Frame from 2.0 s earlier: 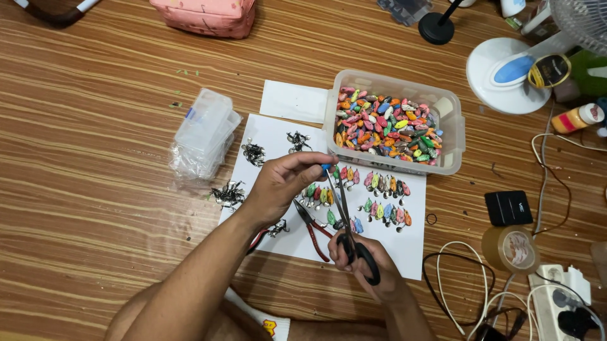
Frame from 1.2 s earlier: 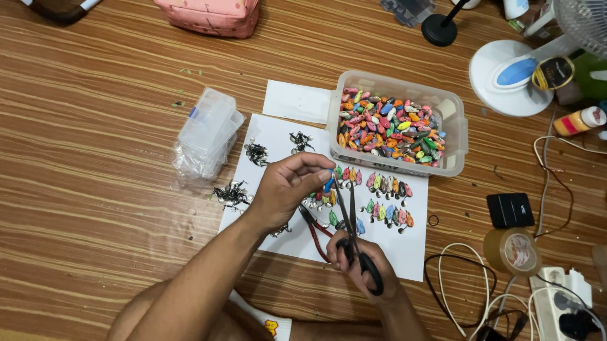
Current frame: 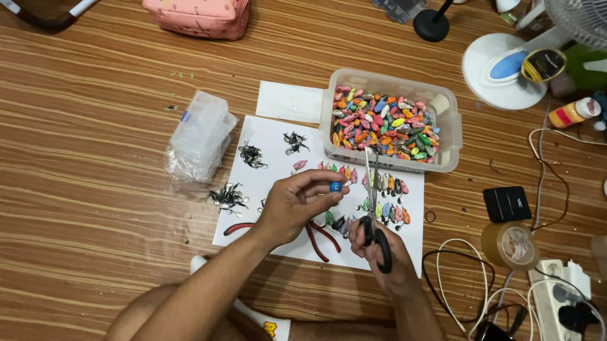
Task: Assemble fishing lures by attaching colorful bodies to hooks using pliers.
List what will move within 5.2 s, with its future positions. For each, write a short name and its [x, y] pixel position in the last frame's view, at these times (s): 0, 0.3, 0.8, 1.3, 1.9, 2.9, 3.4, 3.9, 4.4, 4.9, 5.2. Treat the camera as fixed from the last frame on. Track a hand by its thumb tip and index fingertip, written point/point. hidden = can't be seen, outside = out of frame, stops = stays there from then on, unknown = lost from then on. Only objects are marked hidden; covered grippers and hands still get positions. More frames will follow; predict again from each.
black-handled scissors: [373, 216] [372, 217] [358, 226] [353, 223] [353, 225] [361, 222] [352, 221] stops
blue lure body: [336, 187] [336, 185] [341, 201] [343, 204] [343, 205] [340, 204] stops
left hand: [337, 202]/[342, 181] [335, 202]/[340, 176] [334, 203]/[344, 189] [333, 211]/[342, 197] [334, 214]/[340, 199] [334, 208]/[339, 194] [333, 205]/[339, 193] [330, 209]/[333, 195] stops
right hand: [370, 245]/[362, 244] [369, 245]/[362, 246] [341, 262]/[362, 247] [340, 258]/[364, 237] [337, 261]/[361, 247] [342, 253]/[360, 247] [342, 254]/[366, 239] [342, 252]/[369, 239] [344, 251]/[371, 238] [346, 249]/[370, 240] [341, 245]/[367, 236]

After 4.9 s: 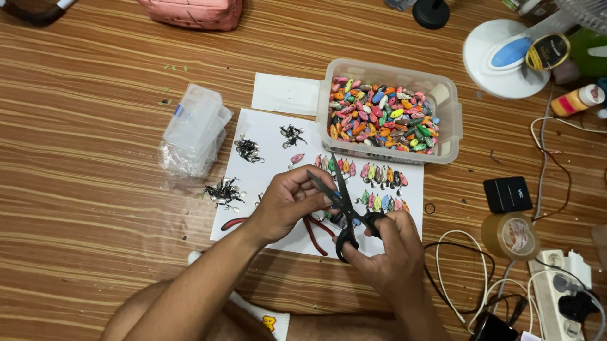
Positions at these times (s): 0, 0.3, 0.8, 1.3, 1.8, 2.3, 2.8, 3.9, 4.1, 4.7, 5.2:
black-handled scissors: [350, 212] [350, 212] [349, 211] [367, 203] [368, 193] [358, 198] [332, 198] [291, 227] stops
blue lure body: [337, 196] [336, 197] [336, 200] [337, 190] [336, 185] [336, 191] [321, 181] [325, 190] [328, 192] [316, 173] [301, 160]
left hand: [329, 203]/[332, 190] [328, 202]/[332, 189] [327, 200]/[331, 189] [337, 207]/[337, 182] [340, 194]/[338, 170] [337, 198]/[340, 173] [320, 187]/[327, 175] [318, 209]/[326, 176] [323, 209]/[331, 177] [318, 186]/[322, 163] [305, 173]/[304, 152]
right hand: [346, 243]/[370, 234] [341, 240]/[367, 230] [341, 239]/[365, 233] [359, 220]/[357, 226] [356, 210]/[355, 220] [347, 211]/[348, 217] [328, 216]/[345, 213] [342, 197]/[337, 190] [338, 200]/[334, 194] [350, 209]/[347, 200] [325, 215]/[323, 207]

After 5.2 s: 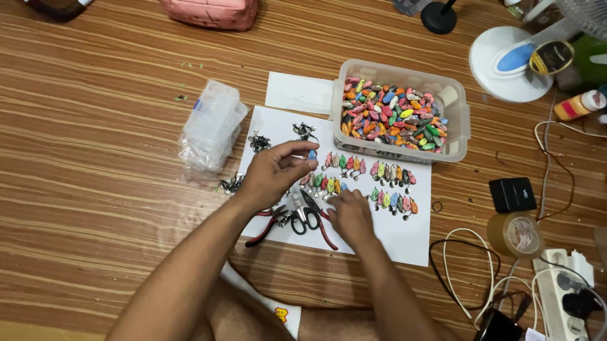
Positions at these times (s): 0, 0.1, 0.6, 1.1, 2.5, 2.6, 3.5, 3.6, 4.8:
blue lure body: [312, 154] [311, 156] hidden hidden [314, 172] [316, 172] [323, 175] [325, 175] [328, 173]
small metal wire pin: hidden hidden hidden hidden hidden hidden [359, 183] [347, 187] [367, 184]
left hand: [316, 167]/[315, 147] [313, 168]/[314, 149] [275, 192]/[276, 187] [282, 194]/[281, 189] [325, 183]/[329, 180] [326, 184]/[330, 182] [335, 183]/[339, 178] [337, 185]/[341, 179] [346, 177]/[356, 167]
right hand: [331, 212]/[329, 204] [327, 210]/[321, 203] [329, 203]/[321, 194] [372, 187]/[368, 180] [373, 227]/[376, 209] [364, 231]/[371, 208] [357, 204]/[359, 190] [349, 199]/[347, 192] [414, 197]/[402, 191]

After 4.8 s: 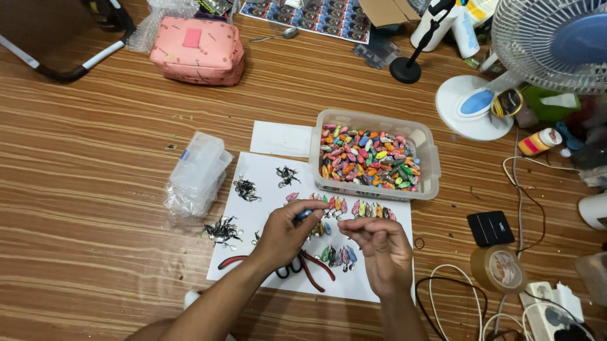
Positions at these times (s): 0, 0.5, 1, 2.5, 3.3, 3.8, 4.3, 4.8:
blue lure body: [304, 214] [302, 215] [313, 231] [309, 222] [320, 206] [315, 207] [326, 222] [326, 222]
small metal wire pin: [339, 223] [335, 226] hidden [340, 228] [339, 217] [330, 230] [331, 234] [331, 234]
left hand: [321, 217]/[329, 208] [319, 216]/[328, 210] [330, 239]/[325, 194] [319, 226]/[315, 223] [317, 217]/[322, 197] [304, 206]/[318, 195] [316, 220]/[329, 211] [315, 219]/[328, 213]
right hand: [380, 233]/[370, 228] [378, 236]/[367, 231] [337, 234]/[327, 232] [346, 234]/[344, 229] [341, 229]/[338, 219] [329, 245]/[332, 232] stops

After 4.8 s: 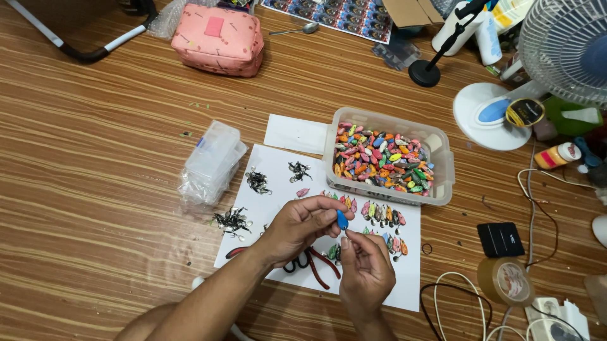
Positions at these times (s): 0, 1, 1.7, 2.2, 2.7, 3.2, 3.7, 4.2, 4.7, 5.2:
blue lure body: [341, 220] [341, 229] [336, 223] [342, 227] [339, 216] [335, 224] [336, 227] [337, 231] stops
small metal wire pin: [345, 233] [344, 239] [338, 238] [343, 233] [347, 227] [352, 222] [342, 232] [349, 231] [354, 235] [361, 238]
left hand: [331, 217]/[344, 211] [334, 224]/[340, 219] [335, 221]/[337, 211] [343, 242]/[341, 224] [339, 228]/[340, 213] [333, 228]/[336, 222] [327, 236]/[334, 227] [341, 239]/[344, 229] [342, 244]/[346, 235] [342, 247]/[345, 235]
right hand: [344, 245]/[346, 234] [346, 248]/[345, 240] [336, 248]/[339, 236] [331, 253]/[338, 241] [334, 238]/[336, 230] [365, 226]/[366, 221] [345, 238]/[344, 228] [353, 241]/[352, 233] [359, 244]/[359, 241] [364, 247]/[366, 245]

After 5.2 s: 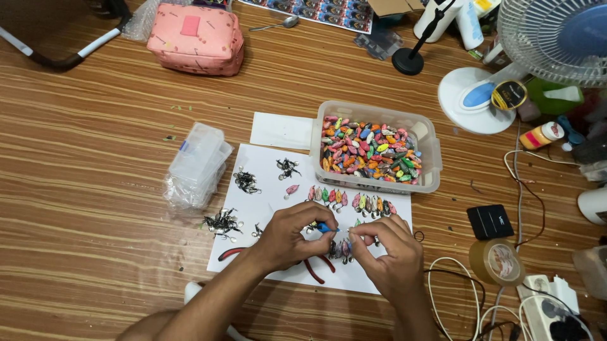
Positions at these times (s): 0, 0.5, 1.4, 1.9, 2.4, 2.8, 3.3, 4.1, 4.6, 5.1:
blue lure body: [324, 227] [342, 220] [345, 222] [347, 224] [348, 225] [346, 228] [346, 233] [342, 235] [339, 237] hidden
left hand: [331, 240]/[333, 229] [336, 233]/[341, 211] [331, 226]/[334, 217] [333, 226]/[338, 224] [334, 227]/[336, 223] [337, 231]/[338, 226] [342, 233]/[346, 224] [336, 224]/[342, 225] [337, 226]/[343, 223] [331, 228]/[317, 223]
right hand: [353, 239]/[355, 237] [348, 231]/[345, 216] [347, 231]/[346, 217] [348, 234]/[349, 217] [364, 229]/[362, 226] [362, 229]/[358, 225] [351, 231]/[349, 226] [352, 226]/[349, 225] [353, 223]/[352, 220] [340, 219]/[333, 213]

